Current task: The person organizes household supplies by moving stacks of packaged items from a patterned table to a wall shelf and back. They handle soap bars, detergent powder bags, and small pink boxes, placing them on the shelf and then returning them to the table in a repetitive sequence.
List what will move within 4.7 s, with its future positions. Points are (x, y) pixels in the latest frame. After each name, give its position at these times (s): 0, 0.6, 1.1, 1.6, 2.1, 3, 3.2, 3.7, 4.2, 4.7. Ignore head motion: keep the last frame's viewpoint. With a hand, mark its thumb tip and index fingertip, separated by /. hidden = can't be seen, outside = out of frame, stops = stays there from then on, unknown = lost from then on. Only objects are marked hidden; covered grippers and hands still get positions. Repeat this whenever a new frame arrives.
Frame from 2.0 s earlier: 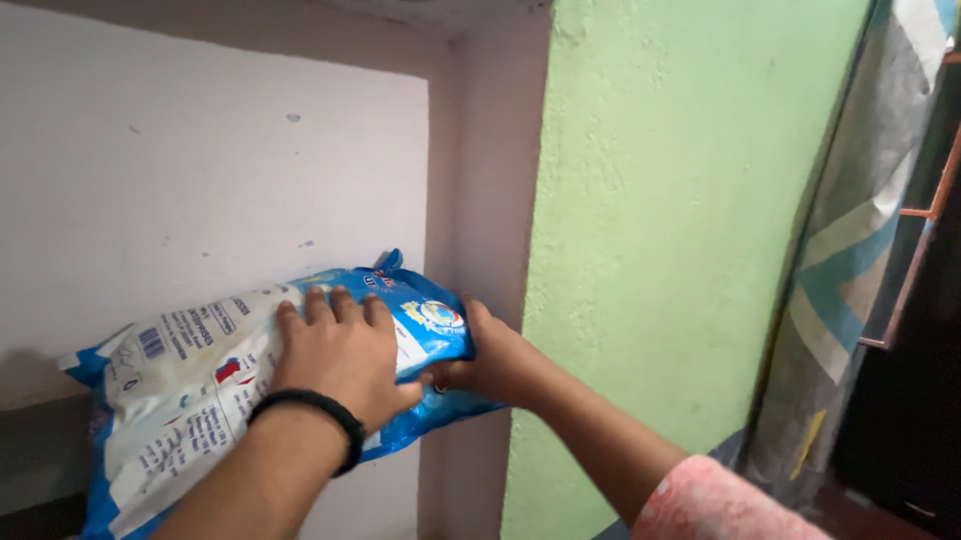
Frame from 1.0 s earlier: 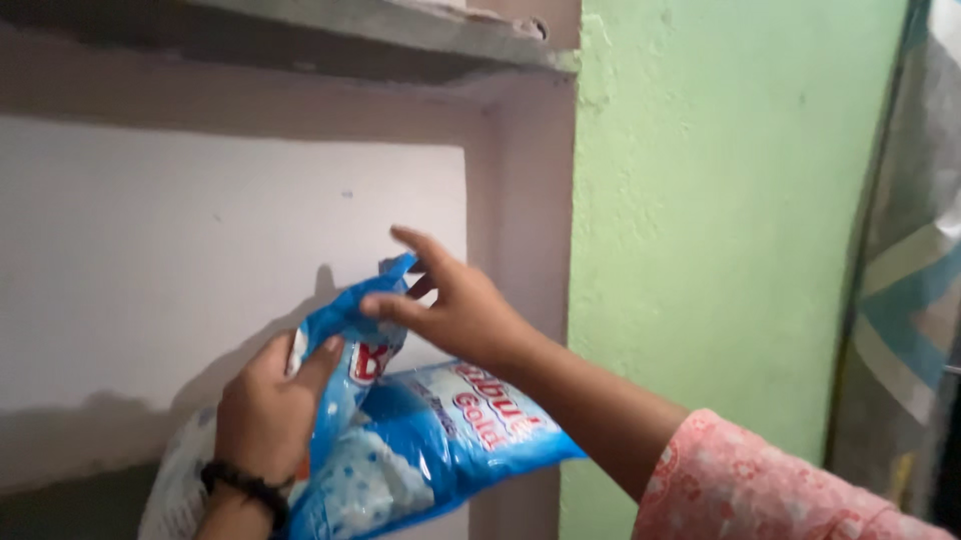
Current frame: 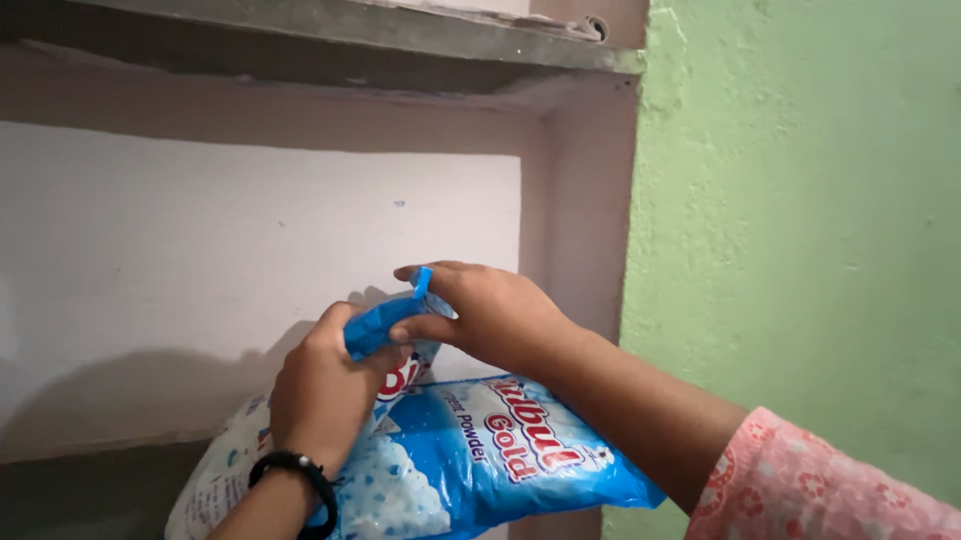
blue Bulbul Gold detergent powder bag: (315, 420) (243, 369) (195, 356) (186, 320) (216, 330) (220, 328) (195, 301) (228, 304) (226, 304) (205, 297)
left hand: (409, 345)/(373, 333) (242, 308)/(220, 296) (139, 294)/(138, 280) (107, 243)/(111, 238) (162, 245)/(117, 264) (105, 196)/(100, 203) (104, 135)/(97, 139) (120, 162)/(133, 145) (230, 194)/(260, 169) (207, 158)/(220, 171)
right hand: (395, 337)/(397, 275) (296, 320)/(316, 223) (279, 249)/(336, 264) (256, 211)/(284, 236) (280, 255)/(317, 259) (277, 253)/(312, 257) (286, 228)/(315, 236) (321, 246)/(364, 231) (350, 213)/(356, 233) (333, 195)/(342, 202)

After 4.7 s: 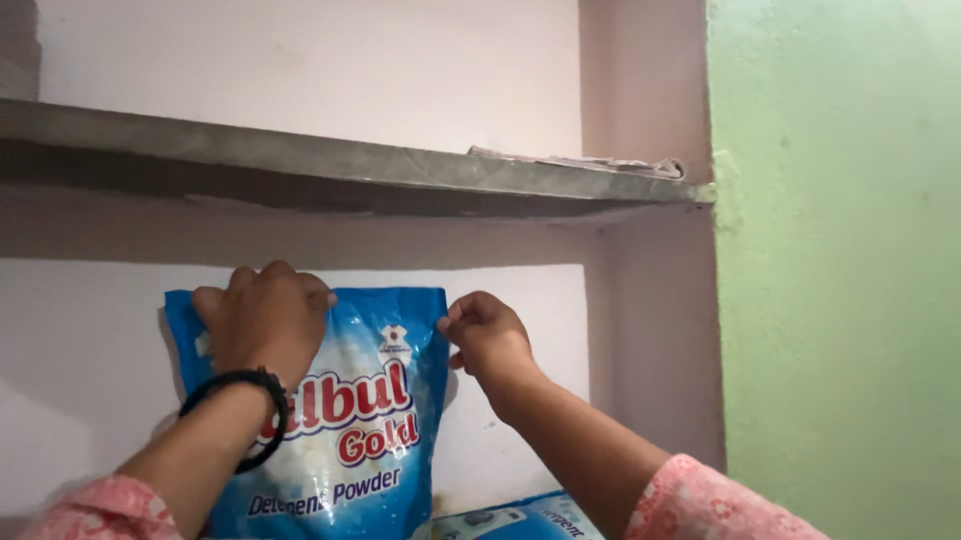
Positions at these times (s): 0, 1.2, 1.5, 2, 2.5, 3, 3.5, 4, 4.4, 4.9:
blue Bulbul Gold detergent powder bag: (318, 438) (323, 452) (318, 456) (326, 451) (326, 455) (322, 456) (322, 460) (310, 471) (307, 467) (313, 460)
left hand: (323, 293)/(327, 303) (288, 333)/(248, 309) (210, 329)/(172, 318) (200, 312)/(198, 310) (246, 360)/(215, 375) (241, 365)/(214, 379) (222, 384)/(210, 387) (200, 424)/(202, 426) (184, 425)/(194, 432) (240, 488)/(235, 517)
right hand: (443, 321)/(448, 326) (333, 426)/(346, 355) (335, 425)/(344, 356) (345, 420)/(358, 353) (353, 426)/(352, 360) (344, 450)/(345, 386) (346, 441)/(343, 388) (287, 484)/(334, 413) (299, 487)/(341, 418) (378, 462)/(404, 459)

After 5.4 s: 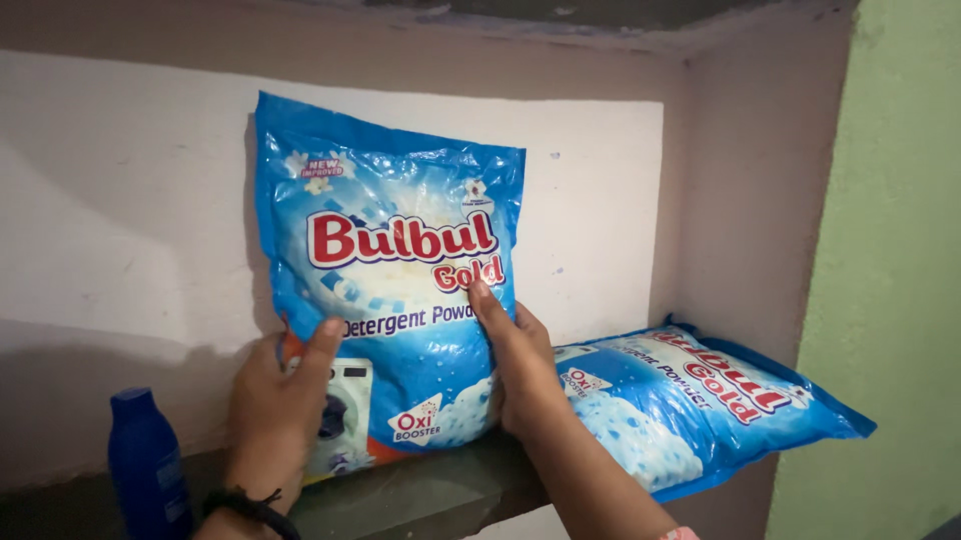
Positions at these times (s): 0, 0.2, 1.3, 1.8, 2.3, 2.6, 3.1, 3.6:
blue Bulbul Gold detergent powder bag: (393, 288) (389, 287) (404, 285) (399, 289) (349, 277) (359, 281) (363, 283) (367, 288)
left hand: (334, 324)/(324, 353) (307, 322)/(309, 361) (360, 234)/(279, 181) (458, 163)/(430, 124) (404, 79)/(388, 115) (420, 99)/(402, 119) (462, 134)/(440, 141) (404, 122)/(375, 104)
right hand: (478, 286)/(468, 299) (486, 291)/(465, 306) (495, 297)/(462, 291) (497, 288)/(467, 289) (545, 286)/(502, 293) (451, 302)/(460, 298) (460, 298)/(451, 301) (475, 299)/(465, 304)

